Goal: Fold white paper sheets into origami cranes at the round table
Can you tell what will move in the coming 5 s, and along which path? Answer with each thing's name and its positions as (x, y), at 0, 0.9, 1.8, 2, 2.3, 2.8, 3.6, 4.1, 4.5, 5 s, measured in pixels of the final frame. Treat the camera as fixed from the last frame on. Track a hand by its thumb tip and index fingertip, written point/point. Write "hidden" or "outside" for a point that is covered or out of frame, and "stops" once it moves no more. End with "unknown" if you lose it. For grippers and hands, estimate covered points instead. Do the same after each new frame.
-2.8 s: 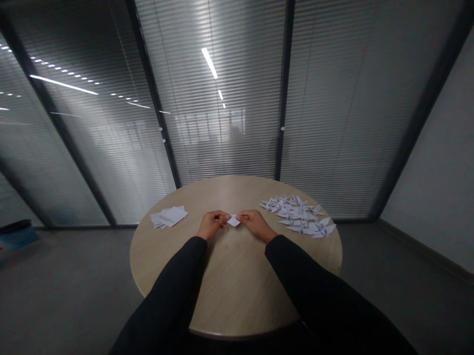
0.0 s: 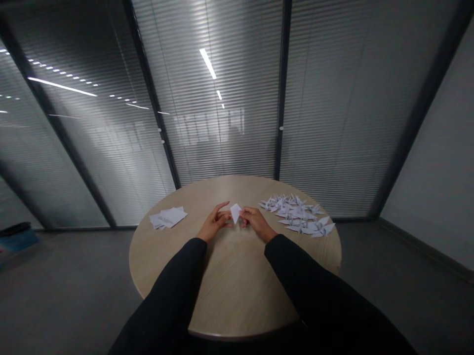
white paper folded into a diamond: (236, 213) (234, 216) (230, 221) (229, 218) (229, 218) (229, 218) (229, 221) (233, 227) (231, 222) (230, 220)
left hand: (229, 216)/(229, 204) (232, 220)/(233, 209) (230, 216)/(230, 214) (230, 215)/(230, 215) (230, 216)/(229, 213) (229, 214)/(227, 210) (233, 221)/(226, 212) (237, 229)/(232, 217) (235, 223)/(227, 215) (233, 220)/(227, 214)

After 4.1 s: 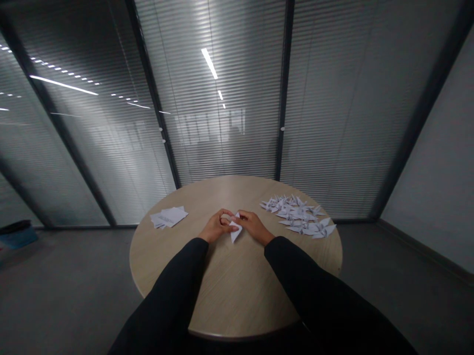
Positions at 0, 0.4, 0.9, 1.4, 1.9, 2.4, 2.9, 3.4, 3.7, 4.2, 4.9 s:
white paper folded into a diamond: (235, 228) (232, 223) (231, 220) (230, 215) (231, 220) (233, 223) (234, 225) (235, 231) (229, 225) (224, 220) (225, 215)
left hand: (238, 229)/(233, 217) (236, 223)/(229, 215) (234, 220)/(228, 214) (220, 206)/(226, 215) (227, 212)/(228, 212) (233, 221)/(233, 217) (231, 216)/(233, 218) (233, 222)/(231, 221) (226, 217)/(224, 218) (221, 212)/(219, 215) (228, 215)/(222, 213)
right hand: (232, 218)/(239, 224) (233, 216)/(236, 222) (234, 218)/(237, 221) (236, 214)/(236, 215) (236, 217)/(233, 216) (238, 217)/(231, 209) (234, 223)/(229, 208) (232, 222)/(228, 215) (230, 225)/(228, 223) (231, 227)/(229, 228) (232, 226)/(230, 228)

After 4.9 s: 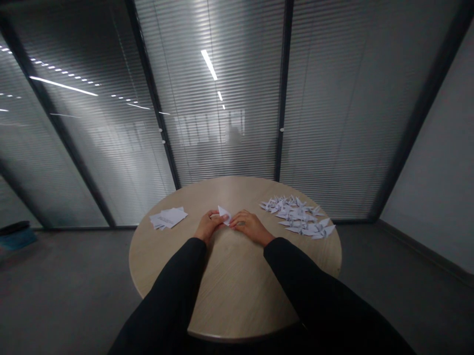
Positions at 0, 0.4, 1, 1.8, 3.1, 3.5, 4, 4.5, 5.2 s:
white paper folded into a diamond: (224, 216) (226, 219) (229, 222) (231, 219) (233, 223) (235, 222) (233, 213) (230, 211) (228, 211)
left hand: (227, 216)/(221, 213) (230, 220)/(222, 213) (234, 223)/(224, 212) (231, 219)/(225, 212) (239, 229)/(239, 232) (239, 228)/(238, 231) (228, 215)/(228, 215) (221, 211)/(221, 210) (218, 207)/(216, 202)
right hand: (231, 226)/(229, 228) (232, 219)/(232, 222) (235, 219)/(235, 222) (235, 217)/(236, 220) (234, 216)/(236, 219) (238, 211)/(239, 215) (242, 207)/(242, 212) (239, 210)/(239, 207) (238, 212)/(238, 208)

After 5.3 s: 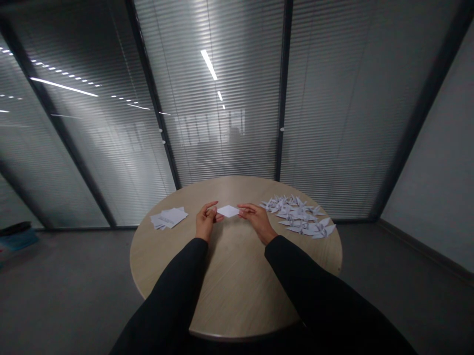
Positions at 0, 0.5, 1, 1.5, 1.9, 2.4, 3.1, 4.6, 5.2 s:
white paper folded into a diamond: (229, 211) (231, 209) (226, 212) (229, 217) (230, 218) (230, 218) (229, 219) (232, 220) (232, 222)
left hand: (219, 207)/(218, 203) (220, 207)/(220, 203) (226, 211)/(224, 209) (231, 216)/(229, 214) (232, 218)/(230, 215) (233, 218)/(230, 215) (232, 218)/(230, 215) (231, 216)/(231, 215) (231, 217)/(230, 219)
right hand: (239, 212)/(238, 207) (242, 210)/(239, 203) (238, 212)/(236, 204) (236, 214)/(232, 209) (236, 214)/(231, 210) (235, 215)/(230, 210) (235, 215)/(230, 213) (235, 217)/(235, 217) (234, 220)/(235, 219)

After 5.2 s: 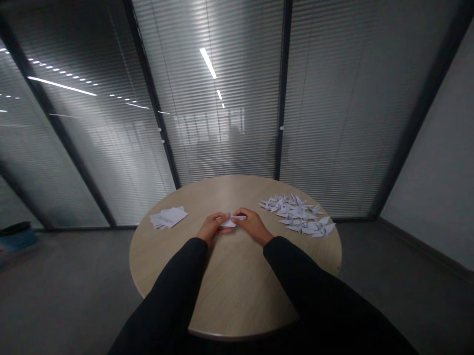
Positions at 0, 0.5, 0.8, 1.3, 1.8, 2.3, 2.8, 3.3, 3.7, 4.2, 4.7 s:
left hand: (230, 216)/(229, 218) (232, 220)/(229, 220) (232, 219)/(229, 219) (232, 221)/(228, 220) (233, 220)/(229, 218) (234, 221)/(230, 218) (234, 223)/(229, 216) (234, 222)/(230, 214) (234, 221)/(227, 208) (233, 221)/(228, 211) (233, 221)/(229, 213)

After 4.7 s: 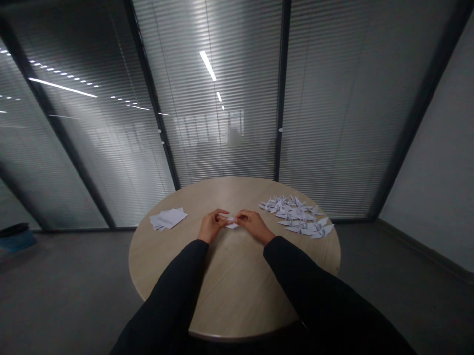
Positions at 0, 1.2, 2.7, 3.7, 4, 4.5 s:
right hand: (234, 220)/(235, 222) (234, 215)/(231, 212) stops

